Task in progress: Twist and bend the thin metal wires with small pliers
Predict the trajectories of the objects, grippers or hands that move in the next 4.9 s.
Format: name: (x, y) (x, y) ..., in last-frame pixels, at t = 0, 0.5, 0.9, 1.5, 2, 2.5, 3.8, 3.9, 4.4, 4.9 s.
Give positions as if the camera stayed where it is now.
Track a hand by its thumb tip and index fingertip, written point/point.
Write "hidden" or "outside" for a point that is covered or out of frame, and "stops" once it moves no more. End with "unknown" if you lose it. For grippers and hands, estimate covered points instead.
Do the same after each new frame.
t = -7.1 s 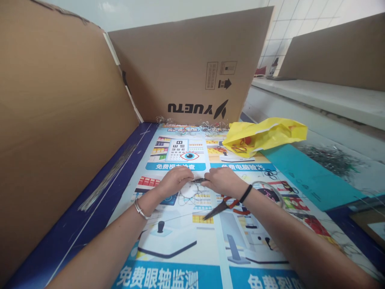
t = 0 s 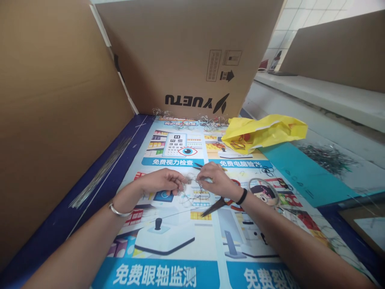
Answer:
left hand: (180, 189)/(188, 185) (189, 185)/(190, 183) (185, 184)/(189, 183) (186, 204)/(190, 182) (188, 200)/(191, 182) (189, 192)/(190, 182) (193, 189)/(196, 181) (192, 188)/(195, 180) (190, 189)/(192, 178) (190, 189)/(193, 177)

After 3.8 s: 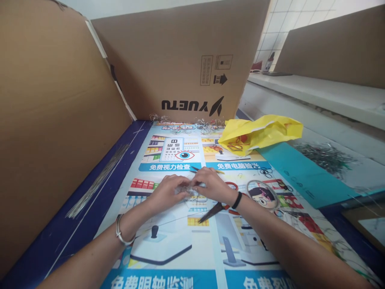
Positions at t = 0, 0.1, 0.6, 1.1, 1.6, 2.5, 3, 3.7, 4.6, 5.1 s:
thin looped metal wire piece: (191, 191) (191, 191) (190, 191) (190, 190) (189, 188) (182, 178) (179, 171) (182, 157) (203, 166) (201, 167)
left hand: (190, 194)/(193, 186) (189, 194)/(191, 185) (186, 194)/(189, 183) (186, 195)/(189, 182) (183, 190)/(186, 178) (173, 176)/(174, 164) (166, 168)/(166, 157) (151, 154)/(153, 152) (139, 243)/(143, 239) outside
right hand: (195, 187)/(193, 189) (196, 188)/(193, 186) (195, 186)/(191, 184) (195, 186)/(191, 184) (196, 184)/(192, 182) (197, 180)/(192, 174) (198, 179)/(193, 176) (210, 165)/(207, 162) (209, 165)/(206, 162) (206, 167)/(203, 164)

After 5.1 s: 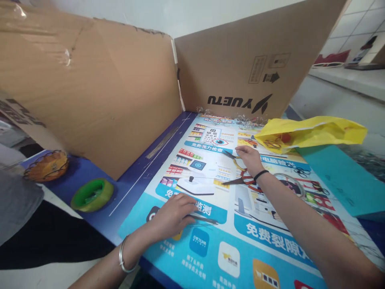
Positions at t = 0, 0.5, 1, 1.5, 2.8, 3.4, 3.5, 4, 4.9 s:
small yellow-handled pliers: (233, 157) (233, 157) (233, 157) (233, 157) (233, 157) (233, 157) (233, 157) (229, 158) (230, 147)
thin looped metal wire piece: (233, 151) (231, 150) (212, 169) (219, 152) (224, 152) (227, 150) (226, 150) (217, 149) (216, 141)
left hand: (194, 221)/(199, 213) (196, 175)/(199, 176) (189, 171)/(193, 172) (207, 153)/(208, 154) (221, 152)/(217, 153) (217, 159)/(219, 161) (217, 159)/(218, 161) (214, 146)/(216, 147) (212, 143)/(215, 143)
right hand: (237, 151)/(235, 149) (237, 152)/(233, 151) (217, 170)/(220, 174) (229, 156)/(228, 157) (231, 147)/(230, 147) (233, 148)/(232, 148) (234, 146)/(231, 148) (234, 164)/(233, 159) (227, 150)/(227, 148)

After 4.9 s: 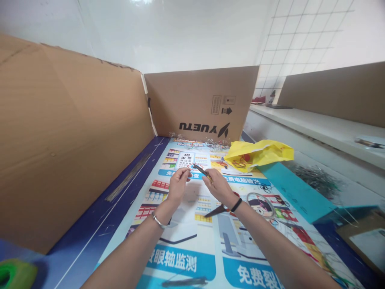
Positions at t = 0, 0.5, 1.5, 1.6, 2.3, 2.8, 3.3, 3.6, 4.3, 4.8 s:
small yellow-handled pliers: (206, 173) (206, 174) (203, 183) (202, 183) (204, 188) stops
thin looped metal wire piece: (192, 169) (193, 169) (192, 169) (191, 169) (197, 175) (210, 179) (206, 175) (217, 184) (248, 185) (259, 197)
left hand: (189, 171)/(191, 171) (190, 172)/(192, 172) (188, 174)/(192, 171) (188, 174)/(191, 171) (192, 172)/(194, 171) (211, 183)/(213, 184) (200, 174)/(197, 170) (211, 180)/(211, 187) (250, 183)/(244, 191) (253, 202)/(255, 203)
right hand: (204, 177)/(203, 175) (204, 177)/(204, 176) (206, 180)/(201, 190) (205, 179)/(200, 189) (204, 185)/(208, 182) (208, 180)/(204, 172) (213, 168)/(212, 175) (226, 174)/(221, 180) (252, 187)/(250, 188) (269, 196)/(270, 200)

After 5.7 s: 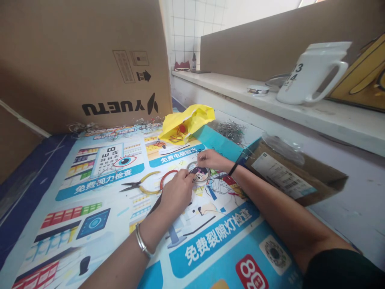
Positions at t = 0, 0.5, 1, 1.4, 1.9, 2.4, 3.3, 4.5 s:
thin looped metal wire piece: (196, 168) (196, 168) (195, 168) (195, 168) (195, 168) (197, 167) (180, 165) (167, 180)
left hand: (192, 183)/(195, 176) (192, 183)/(194, 176) (191, 183)/(195, 177) (192, 182)/(194, 177) (194, 180)/(195, 175) (200, 180)/(198, 169) (176, 160)/(174, 162) (164, 179)/(164, 186)
right hand: (200, 164)/(200, 167) (200, 165)/(200, 167) (200, 165)/(200, 167) (199, 165)/(200, 167) (199, 166)/(200, 168) (200, 166)/(199, 168) (185, 164)/(188, 172) (200, 166)/(204, 169)

